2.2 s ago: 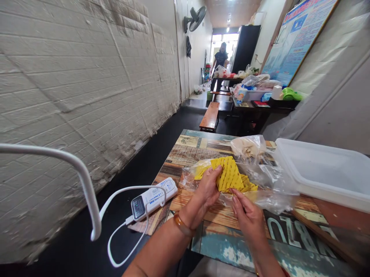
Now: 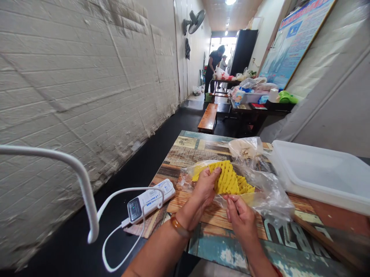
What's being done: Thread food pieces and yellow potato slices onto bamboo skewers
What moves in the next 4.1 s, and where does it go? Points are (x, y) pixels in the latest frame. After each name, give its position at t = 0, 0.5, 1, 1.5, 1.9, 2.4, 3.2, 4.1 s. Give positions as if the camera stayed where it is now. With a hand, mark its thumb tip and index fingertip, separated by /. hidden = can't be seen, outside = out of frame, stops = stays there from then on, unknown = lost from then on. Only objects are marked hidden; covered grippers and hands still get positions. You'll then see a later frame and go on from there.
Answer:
left hand: (221, 167)/(226, 168) (224, 168)/(228, 167) (225, 170)/(229, 170) (226, 171)/(231, 171) (222, 168)/(226, 167) (221, 168)/(225, 167) (225, 170)/(227, 169) (213, 161)/(219, 162)

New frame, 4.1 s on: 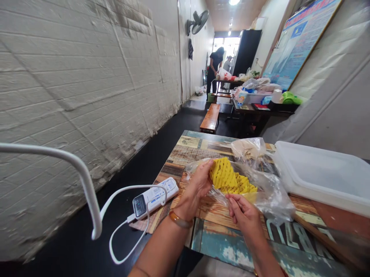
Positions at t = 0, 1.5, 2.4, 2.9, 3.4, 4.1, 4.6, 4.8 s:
scored yellow food slice: (223, 175) (231, 182) stops
bamboo skewer: (225, 197) (235, 225) (197, 202) hidden hidden hidden hidden hidden
bundle of bamboo skewers: (327, 242) (327, 242) (327, 242) (327, 242) (327, 242) (347, 269) (334, 264) (316, 258)
left hand: (216, 160)/(222, 161) (199, 165)/(199, 165) (204, 163)/(203, 166) (222, 177)/(224, 169) (282, 275)/(286, 271) outside/(297, 275) unknown
right hand: (230, 198)/(225, 196) (238, 231)/(231, 225) (196, 196)/(193, 188) (236, 220)/(227, 209) (303, 222)/(299, 213) (342, 251)/(339, 242) (322, 246)/(325, 239) (319, 241)/(319, 236)

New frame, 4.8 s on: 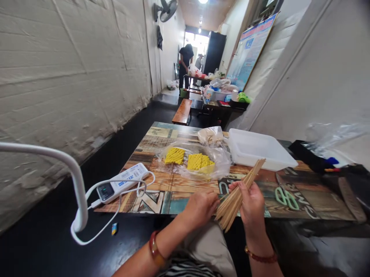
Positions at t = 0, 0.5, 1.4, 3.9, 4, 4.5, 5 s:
scored yellow food slice: (195, 162) (195, 162) (195, 162) (190, 156) (190, 158) (197, 154) (187, 147)
bundle of bamboo skewers: (240, 194) (265, 178) (251, 192) stops
bamboo skewer: hidden hidden (197, 225) (206, 162) (205, 162) (209, 164) (207, 166)
left hand: (217, 201)/(216, 207) (195, 219)/(192, 223) (194, 237)/(188, 245) (187, 145)/(184, 147) (188, 147)/(186, 148) (196, 154)/(199, 152) (188, 147)/(189, 146)
right hand: (240, 182)/(242, 181) (258, 169)/(261, 165) (208, 202)/(201, 198) (198, 159)/(196, 161) (197, 160)/(196, 162) (202, 156)/(201, 156) (204, 161)/(201, 154)

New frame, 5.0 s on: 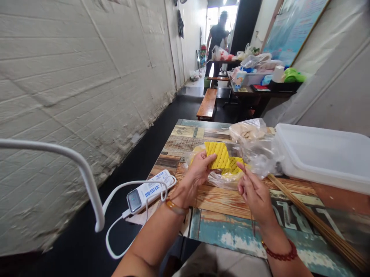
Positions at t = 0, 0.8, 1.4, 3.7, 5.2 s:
scored yellow food slice: (217, 155) (214, 154) (214, 154) (214, 153) (227, 164)
bamboo skewer: (247, 183) (233, 191) (232, 189) (274, 228) (248, 192)
left hand: (220, 156)/(220, 152) (218, 154)/(218, 151) (218, 155)/(218, 153) (218, 156)/(217, 153) (231, 169)/(231, 161)
right hand: (243, 177)/(237, 164) (227, 186)/(222, 179) (230, 183)/(224, 176) (265, 244)/(258, 235) (247, 203)/(240, 200)

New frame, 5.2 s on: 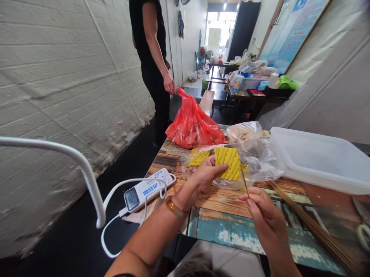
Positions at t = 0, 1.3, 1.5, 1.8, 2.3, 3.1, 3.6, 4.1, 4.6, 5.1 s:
scored yellow food slice: (227, 163) (217, 157) (217, 157) (218, 158) (219, 158) (219, 157) (222, 159) (225, 159) stops
bamboo skewer: (247, 190) (230, 191) (231, 191) (231, 191) (231, 191) (232, 190) stops
left hand: (232, 167)/(232, 160) (224, 158)/(222, 154) (224, 158)/(223, 154) (224, 158)/(222, 155) (226, 159)/(224, 156) (226, 160)/(224, 153) (228, 162)/(227, 155) (233, 172)/(230, 158) (234, 174)/(232, 160) (233, 171)/(231, 157)
right hand: (247, 200)/(239, 197) (226, 192)/(222, 178) (227, 192)/(223, 177) (227, 191)/(223, 176) (228, 190)/(223, 175) (229, 188)/(224, 175) (230, 187)/(224, 175) (232, 187)/(227, 177) (232, 185)/(227, 180) (232, 185)/(227, 180)

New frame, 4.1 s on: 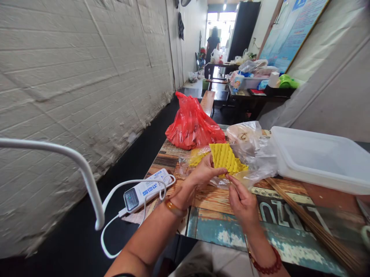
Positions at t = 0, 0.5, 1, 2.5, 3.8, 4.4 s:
scored yellow food slice: (224, 158) (226, 160) (226, 160) (227, 162) (228, 162) (231, 164)
left hand: (231, 172)/(229, 158) (233, 174)/(231, 160) (231, 171)/(230, 157) (232, 166)/(232, 163) (233, 168)/(233, 162) (236, 172)/(238, 169)
right hand: (230, 187)/(226, 177) (231, 186)/(226, 180) (231, 185)/(226, 180) (231, 185)/(226, 186) stops

